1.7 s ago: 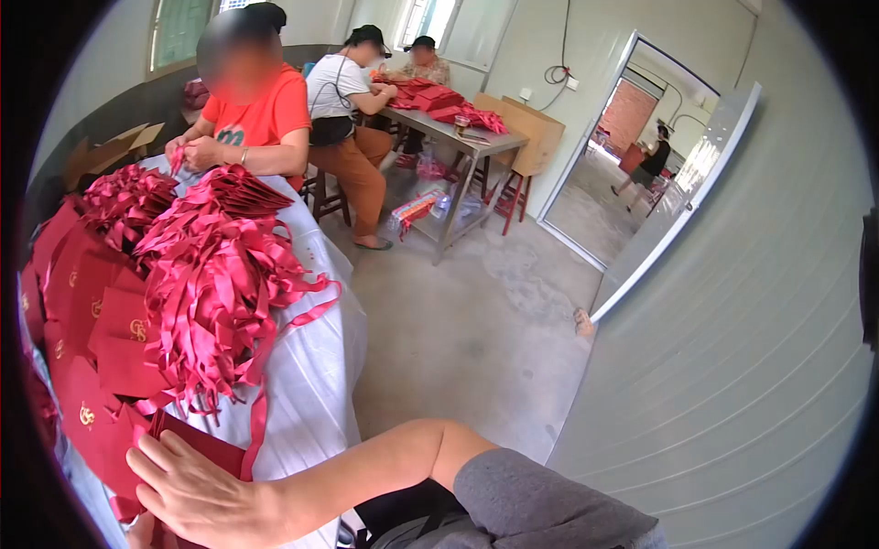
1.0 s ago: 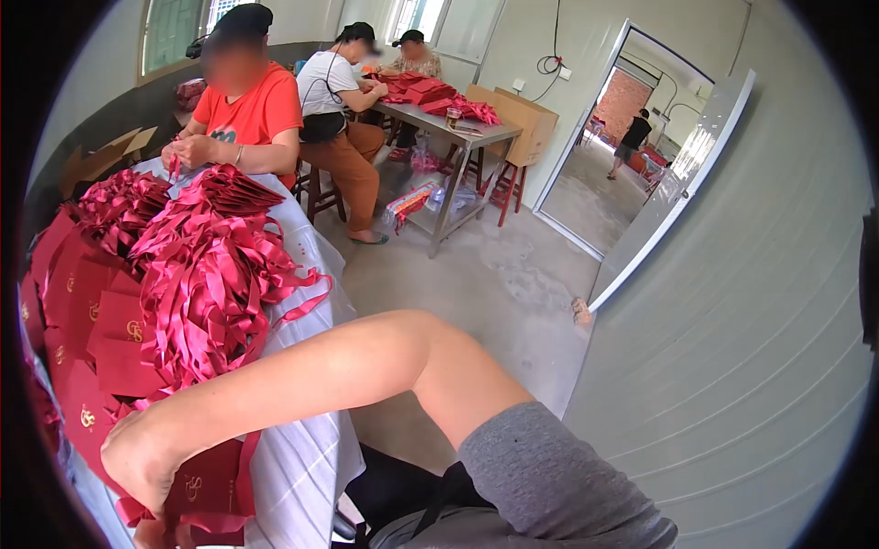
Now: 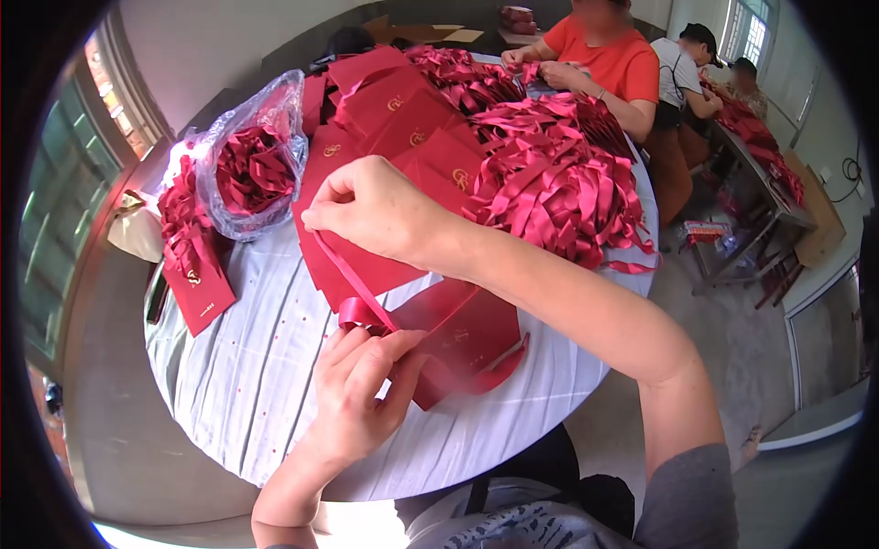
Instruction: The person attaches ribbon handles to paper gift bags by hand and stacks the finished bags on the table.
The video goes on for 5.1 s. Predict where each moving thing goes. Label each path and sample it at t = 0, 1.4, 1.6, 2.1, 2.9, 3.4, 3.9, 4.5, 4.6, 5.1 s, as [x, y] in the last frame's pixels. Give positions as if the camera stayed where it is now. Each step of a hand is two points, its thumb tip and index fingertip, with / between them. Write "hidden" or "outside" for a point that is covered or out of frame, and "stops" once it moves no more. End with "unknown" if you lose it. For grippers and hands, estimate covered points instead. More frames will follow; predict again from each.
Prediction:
red paper gift bag with gold logo: [457, 340] [442, 327] [442, 328] [459, 321] [471, 336] [491, 330] stops
pink satin ribbon: [354, 281] [463, 314] [489, 301] [477, 355] [502, 336] [503, 367] [493, 369] [512, 357] [518, 357] [502, 302]
left hand: [411, 358]/[417, 338] [375, 302]/[375, 288] [411, 289]/[403, 273] [438, 280]/[442, 260] [457, 309]/[466, 279] [475, 323]/[495, 296] [471, 312]/[487, 274] [475, 323]/[477, 289] [475, 326]/[480, 292] [482, 323]/[492, 304]
right hand: [309, 215]/[321, 227] [549, 328]/[547, 324] [534, 316]/[532, 307] [537, 316]/[524, 295] [492, 304]/[496, 305] [509, 307]/[512, 307] [511, 319]/[519, 309] [521, 293]/[519, 268] [520, 284]/[515, 273] [502, 291]/[510, 293]

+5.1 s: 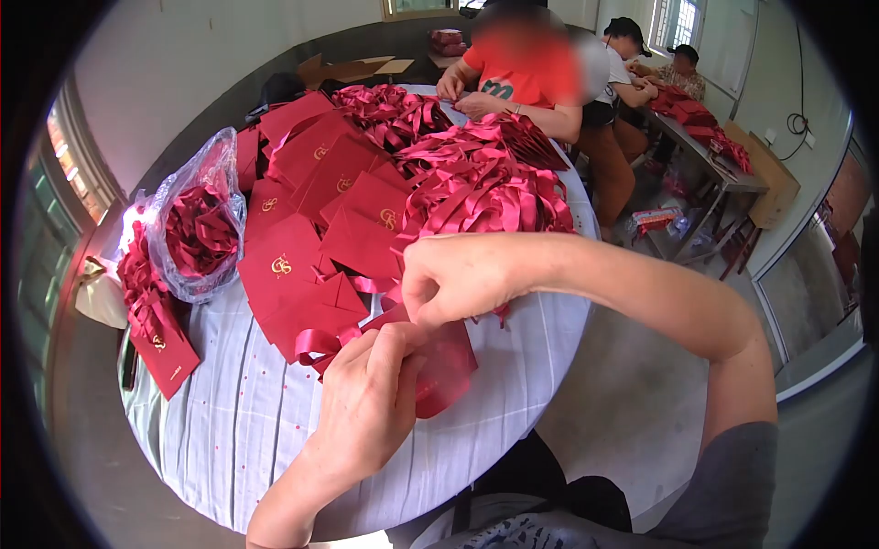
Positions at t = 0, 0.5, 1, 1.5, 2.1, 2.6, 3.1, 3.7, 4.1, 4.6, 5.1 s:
red paper gift bag with gold logo: [431, 362] [432, 358] [433, 357] [431, 351] [419, 358] [295, 391] [170, 360] [180, 366] [172, 361] [146, 286] [162, 312]
pink satin ribbon: [429, 336] [419, 255] [425, 265] [415, 256] [421, 291] [274, 317] hidden hidden hidden hidden hidden
left hand: [410, 359]/[412, 341] [420, 357]/[416, 344] [424, 358]/[420, 346] [433, 365]/[426, 359] [427, 377]/[421, 369] [269, 371]/[260, 356] [138, 342]/[122, 312] [173, 362]/[152, 370] [149, 343]/[144, 334] [106, 263]/[107, 238] [145, 328]/[148, 318]
right hand: [426, 326]/[436, 325] [408, 174]/[401, 192] [420, 312]/[412, 316] [410, 268]/[400, 268] [421, 240]/[412, 249] [389, 234]/[370, 243] [397, 278]/[385, 285] [437, 283]/[428, 287] [441, 286]/[432, 292] [445, 287]/[437, 293] unknown

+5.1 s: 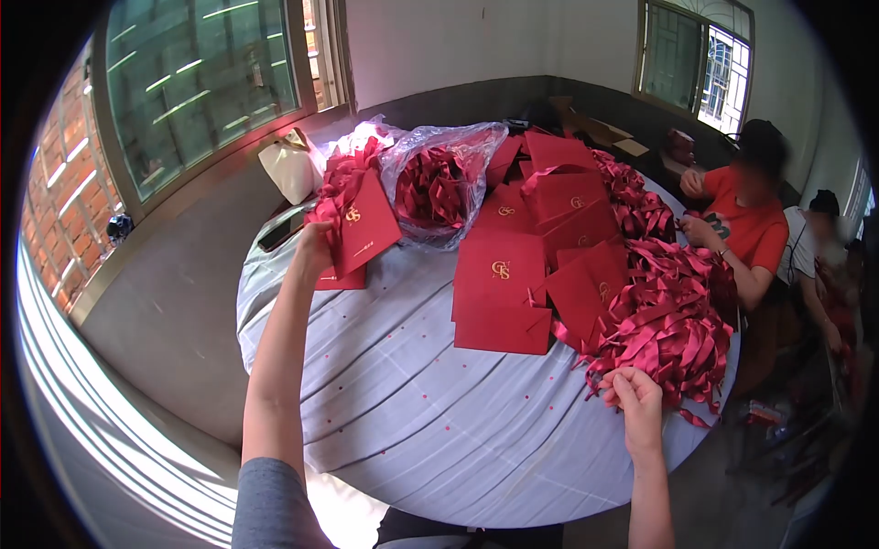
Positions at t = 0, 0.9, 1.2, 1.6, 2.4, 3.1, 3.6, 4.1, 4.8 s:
red paper gift bag with gold logo: [360, 224] [330, 233] [334, 266] [338, 268] [341, 257] [332, 253] [325, 245] [364, 259] [333, 251]
stack of red gift bags with ribbon handles: [339, 261] [339, 261] [339, 261] [339, 261] [339, 261] [331, 244] [318, 229] [354, 241] [323, 230]
left hand: [332, 222]/[341, 218] [306, 212]/[316, 210] [316, 255]/[308, 254] [319, 247]/[316, 250] [317, 239]/[315, 241] [310, 226]/[303, 223] [313, 212]/[299, 200] [360, 233]/[328, 186] [307, 266]/[296, 241]

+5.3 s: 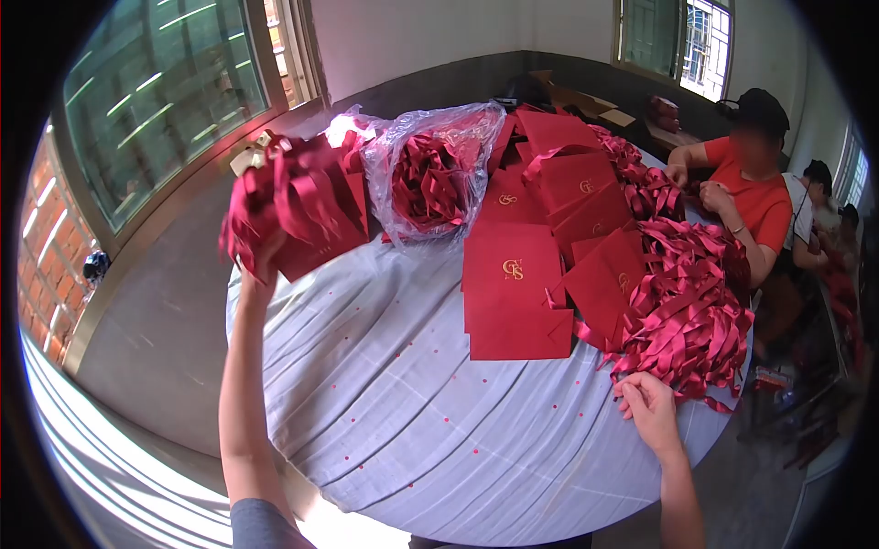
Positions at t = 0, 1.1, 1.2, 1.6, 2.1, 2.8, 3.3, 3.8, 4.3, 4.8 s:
red paper gift bag with gold logo: [319, 231] [335, 238] stops
stack of red gift bags with ribbon handles: [305, 210] [337, 220] stops
red paper gift bag with gold logo: [514, 277] [514, 277] [514, 277] [514, 277] [503, 276] [578, 293] [573, 408] [573, 378] [577, 386] [554, 368]
pink satin ribbon: hidden hidden hidden hidden hidden hidden hidden [672, 410] [650, 432] [599, 439]
left hand: [276, 234]/[268, 204] [291, 245]/[280, 230] [307, 230]/[301, 215] [521, 291]/[525, 266] [490, 258]/[484, 234] [525, 291]/[527, 280] [538, 393]/[556, 387] [516, 387]/[545, 369] [525, 402]/[542, 388] [507, 371]/[523, 349]
right hand: [627, 387]/[620, 390] [658, 398]/[651, 394] [728, 473]/[714, 469] unknown

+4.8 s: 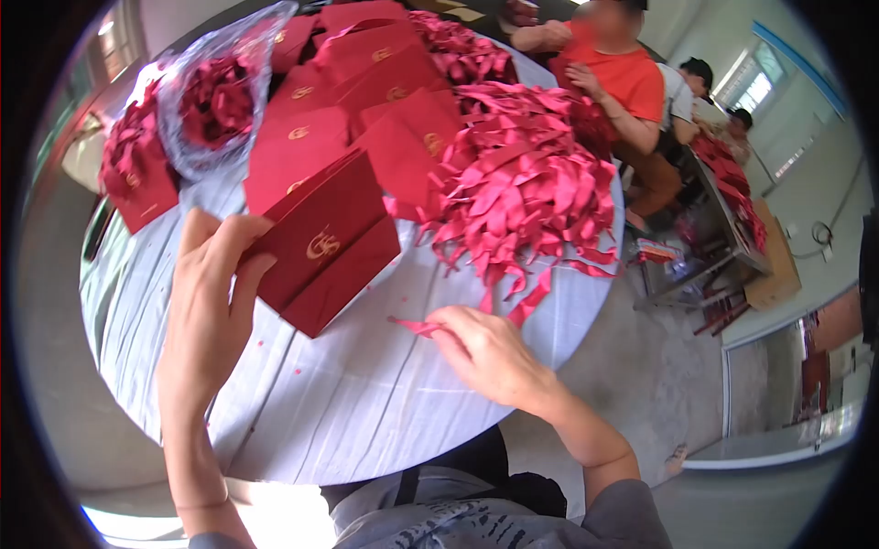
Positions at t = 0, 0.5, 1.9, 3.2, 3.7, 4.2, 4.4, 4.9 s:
red paper gift bag with gold logo: [325, 247] [325, 253] [348, 277] [387, 299] [407, 298] [375, 278] [368, 278] [359, 280]
pink satin ribbon: [433, 328] [411, 304] [353, 292] [411, 335] [345, 276] [343, 305] [358, 300] [389, 271]
left hand: [258, 262]/[263, 228] [246, 258]/[252, 222] [298, 297]/[302, 265] [356, 337]/[340, 314] [360, 338]/[348, 317] [325, 292]/[310, 269] [309, 264]/[293, 253] [296, 243]/[288, 235]
right hand: [438, 333]/[438, 323] [406, 312]/[412, 307] [327, 283]/[343, 280] [334, 249]/[337, 258] [289, 145]/[285, 162] [349, 317]/[379, 298] [389, 334]/[390, 323] [480, 300]/[476, 290]

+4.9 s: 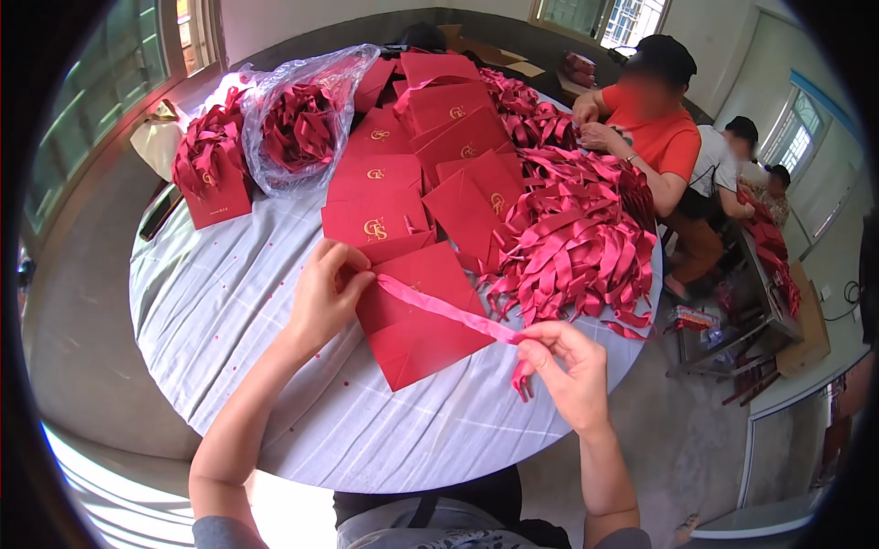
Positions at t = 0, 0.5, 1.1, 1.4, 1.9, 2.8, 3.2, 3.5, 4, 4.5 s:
red paper gift bag with gold logo: [419, 316] [430, 313] [470, 317] [471, 320] [492, 313] [507, 318] [508, 323] [517, 324] [517, 330] [525, 330]
pink satin ribbon: [450, 312] [470, 334] [470, 373] [480, 357] [504, 368] [531, 339] [533, 338] [538, 254] [548, 278] [545, 261]
left hand: [369, 274]/[362, 265] [419, 271]/[419, 253] [468, 286]/[489, 270] [476, 290]/[491, 276] [489, 311]/[514, 287] [494, 315]/[510, 282] [499, 307]/[511, 288] [499, 312]/[511, 294] [504, 313]/[509, 297] [517, 312]/[512, 304]
right hand: [526, 346]/[524, 337] [546, 318]/[524, 301] [493, 308]/[490, 323] [501, 302]/[512, 328] [518, 296]/[517, 324] [522, 294]/[525, 297] [513, 283]/[517, 289] [557, 196]/[544, 205] [527, 266]/[514, 280] [543, 257]/[517, 268]

